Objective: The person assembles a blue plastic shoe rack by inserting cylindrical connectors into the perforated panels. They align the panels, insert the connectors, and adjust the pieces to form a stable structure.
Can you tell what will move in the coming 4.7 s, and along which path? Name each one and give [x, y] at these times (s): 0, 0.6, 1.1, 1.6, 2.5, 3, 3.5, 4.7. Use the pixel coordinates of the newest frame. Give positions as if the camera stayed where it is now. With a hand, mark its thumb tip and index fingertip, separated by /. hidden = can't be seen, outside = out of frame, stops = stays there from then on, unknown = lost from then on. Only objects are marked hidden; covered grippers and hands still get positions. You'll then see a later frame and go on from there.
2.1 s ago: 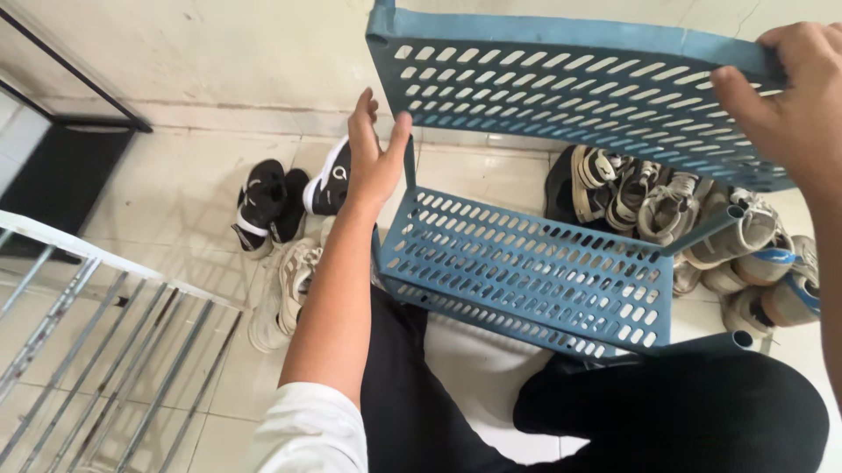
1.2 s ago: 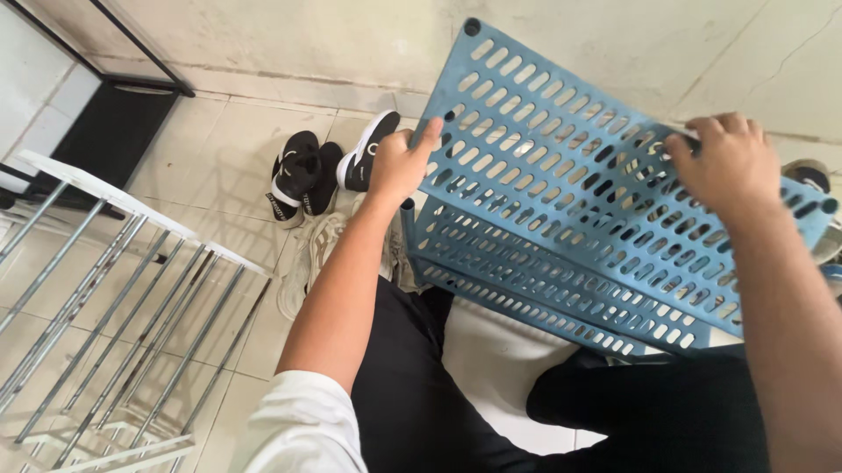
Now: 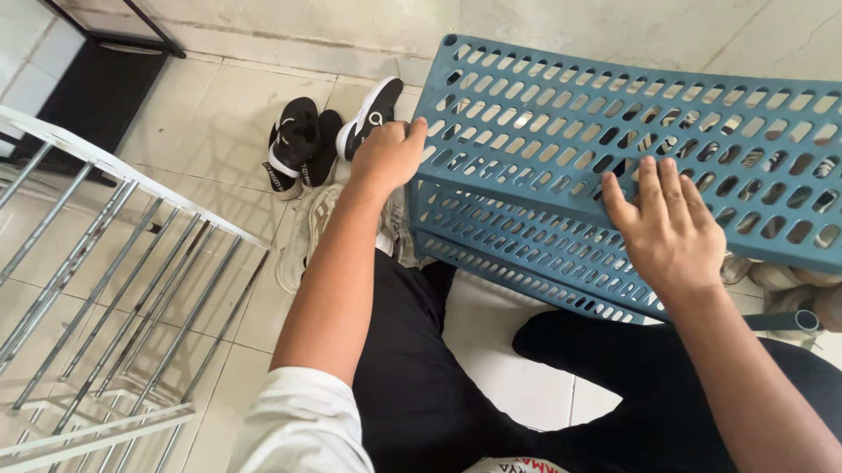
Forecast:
blue perforated shelf panel: [631, 147] [632, 171] [625, 166] [624, 166] [601, 156] [597, 163] [601, 161] [607, 157]
left hand: [421, 118]/[414, 144] [421, 115]/[414, 141] [415, 101]/[417, 132] [408, 109]/[406, 138] [815, 286]/outside [793, 275]/outside [811, 285]/outside [777, 270]/[833, 242]
right hand: [632, 203]/[610, 174] [610, 216]/[592, 189] [606, 235]/[593, 188] [663, 266]/[711, 205] [780, 293]/outside [769, 300]/[810, 282] [771, 297]/[783, 276] outside/[812, 261]

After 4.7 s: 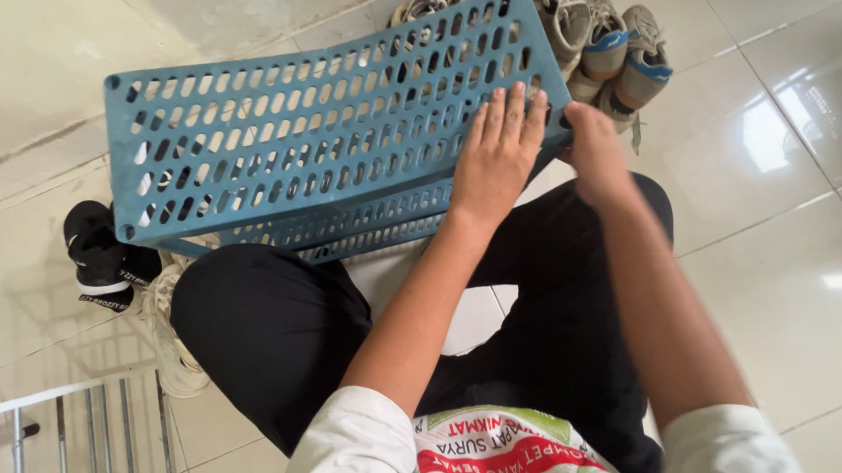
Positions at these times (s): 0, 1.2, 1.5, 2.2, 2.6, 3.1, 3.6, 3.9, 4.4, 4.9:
blue perforated shelf panel: [342, 125] [350, 121] [354, 115] [376, 131] [354, 135] [358, 129] [303, 163] [301, 176] [311, 175] [314, 175]
left hand: [526, 135]/[540, 90] [510, 169]/[512, 109] [190, 151]/[121, 139] [129, 210]/[158, 220] [92, 220]/[123, 233] [207, 180]/[167, 170] outside [513, 19]/[487, 7] [508, 22]/[484, 17] [505, 21]/[477, 15]
right hand: [577, 102]/[556, 104] [561, 63]/[552, 110] [539, 60]/[546, 92] [524, 54]/[561, 46] [513, 67]/[561, 42] [508, 53]/[541, 36] [489, 67]/[505, 60] [503, 56]/[497, 38] [482, 65]/[484, 50] [485, 66]/[487, 47]

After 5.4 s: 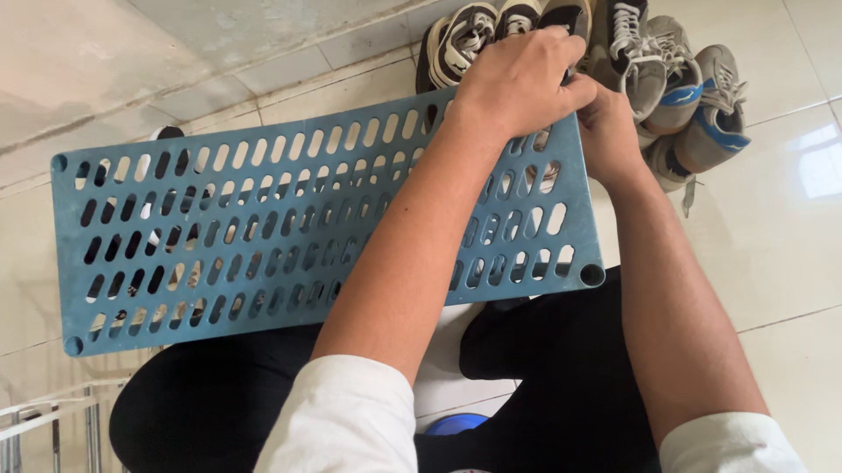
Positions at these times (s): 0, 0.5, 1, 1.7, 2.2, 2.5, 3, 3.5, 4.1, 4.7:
blue perforated shelf panel: [322, 221] [339, 214] [336, 219] [361, 225] [364, 229] [382, 209] [427, 202] [386, 198] [337, 216] [351, 223]
left hand: [587, 81]/[561, 68] [575, 63]/[559, 38] [556, 73]/[543, 73] [539, 71]/[503, 96] [523, 74]/[489, 102] [455, 78]/[428, 63] [123, 152]/[155, 170] [145, 171]/[173, 165] [157, 195]/[150, 167] [167, 194]/[161, 175]
right hand: [548, 108]/[554, 102] [601, 34]/[550, 53] [571, 20]/[550, 58] [571, 56]/[569, 53] [566, 63]/[566, 67] [564, 55]/[567, 52] [599, 79]/[599, 78] [355, 56]/[382, 37] [114, 169]/[165, 165] [173, 169]/[181, 164]

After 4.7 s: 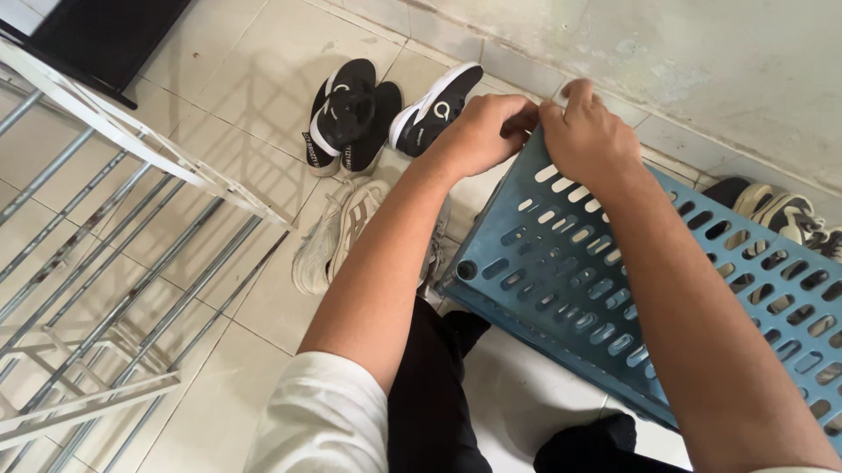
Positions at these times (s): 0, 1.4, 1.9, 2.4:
blue perforated shelf panel: [678, 302] [730, 308] [753, 329] [742, 328]
left hand: [525, 134]/[538, 117] [557, 125]/[574, 68] [597, 176]/[580, 133] [581, 353]/[613, 242]
right hand: [554, 121]/[549, 116] [636, 147]/[654, 115] [839, 391]/outside outside

